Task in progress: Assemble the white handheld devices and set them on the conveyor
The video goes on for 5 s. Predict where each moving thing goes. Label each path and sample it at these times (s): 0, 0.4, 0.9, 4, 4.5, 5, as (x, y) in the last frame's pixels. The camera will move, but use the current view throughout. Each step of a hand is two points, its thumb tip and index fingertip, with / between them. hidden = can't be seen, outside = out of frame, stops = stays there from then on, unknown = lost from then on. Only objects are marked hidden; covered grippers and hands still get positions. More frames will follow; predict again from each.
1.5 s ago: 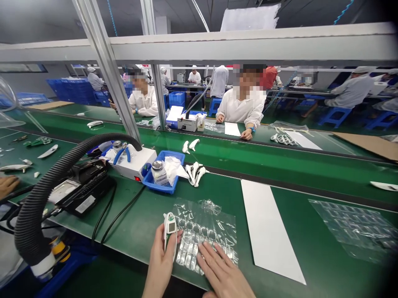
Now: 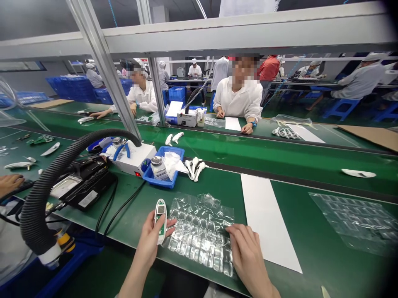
white device body with green circuit board: (160, 219) (161, 219) (157, 221) hidden (182, 248) (181, 246)
right hand: (233, 238)/(222, 234) (223, 256)/(211, 247) (232, 254)/(226, 242) (217, 218)/(216, 227) (216, 225)/(217, 233) (219, 222)/(217, 228)

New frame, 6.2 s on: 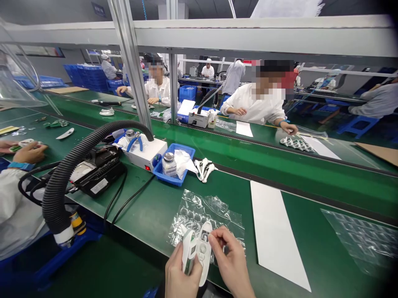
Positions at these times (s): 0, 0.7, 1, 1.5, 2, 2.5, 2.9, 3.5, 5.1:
white device body with green circuit board: (188, 251) (190, 253) (185, 256) (103, 278) (64, 278) (55, 288) (75, 279) outside hidden
white front cover with buttons: (203, 251) (205, 253) (200, 258) (129, 260) (79, 264) (71, 273) (99, 280) outside hidden
left hand: (194, 252)/(194, 242) (193, 257)/(191, 244) (188, 262)/(186, 246) (96, 272)/(117, 257) (50, 269)/(76, 269) (43, 275)/(71, 273) (64, 265)/(90, 261) (79, 282)/(107, 273) unknown
right hand: (211, 235)/(212, 245) (208, 238)/(212, 239) (203, 241)/(207, 239) (122, 255)/(123, 259) (78, 246)/(78, 268) (72, 252)/(71, 270) (101, 265)/(90, 290) (118, 285)/outside unknown

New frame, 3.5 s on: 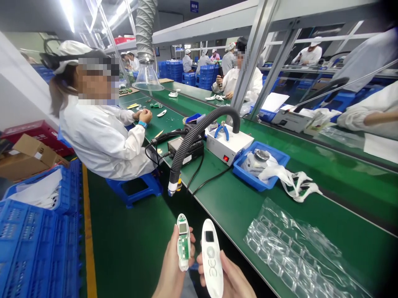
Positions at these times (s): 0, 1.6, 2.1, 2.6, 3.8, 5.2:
white device body with green circuit board: (183, 241) hidden hidden hidden hidden outside
white front cover with buttons: (212, 257) hidden hidden hidden hidden outside

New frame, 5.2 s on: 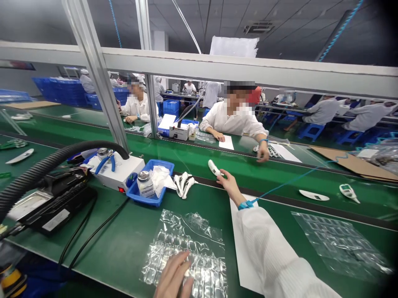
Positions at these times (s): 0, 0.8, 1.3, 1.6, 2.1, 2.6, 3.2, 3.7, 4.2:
white device body with green circuit board: (215, 171) (202, 163) stops
white front cover with buttons: (216, 170) (202, 162) stops
white device body with green circuit board: (188, 186) (193, 190) (187, 271) (191, 279) (171, 264) (166, 267) (175, 272) (171, 266) (120, 243)
right hand: (216, 171)/(216, 170) (189, 189)/(190, 195) (190, 278)/(204, 295) (199, 258)/(202, 269) (204, 222)/(206, 230) (196, 224)/(196, 224) (231, 209)/(230, 210) stops

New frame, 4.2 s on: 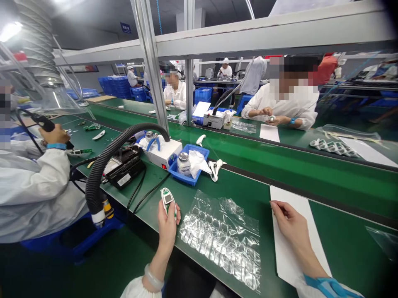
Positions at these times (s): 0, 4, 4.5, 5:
white device body with green circuit board: (169, 204) hidden (185, 249) (189, 248)
white front cover with buttons: hidden (218, 278) (200, 262) (205, 258)
right hand: (272, 204)/(271, 204) (220, 252)/(214, 261) (228, 223)/(229, 230) (231, 224)/(231, 232)

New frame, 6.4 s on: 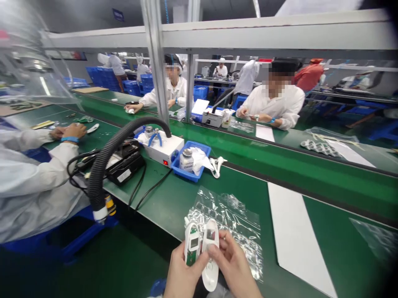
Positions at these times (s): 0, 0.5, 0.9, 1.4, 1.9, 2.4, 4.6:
white device body with green circuit board: (192, 245) (88, 257) (100, 248) (91, 257) (109, 269) (122, 271) hidden
white front cover with buttons: (210, 253) (103, 242) (115, 237) (106, 248) (133, 272) (151, 279) hidden
left hand: (211, 250)/(206, 247) (79, 247)/(103, 244) (91, 238)/(109, 241) (84, 243)/(102, 248) (101, 255)/(121, 254) (114, 256)/(137, 251) unknown
right hand: (209, 242)/(211, 241) (108, 223)/(103, 245) (115, 221)/(112, 241) (108, 229)/(106, 250) (138, 254)/(127, 272) (158, 262)/(143, 271) (319, 282)/(299, 267)

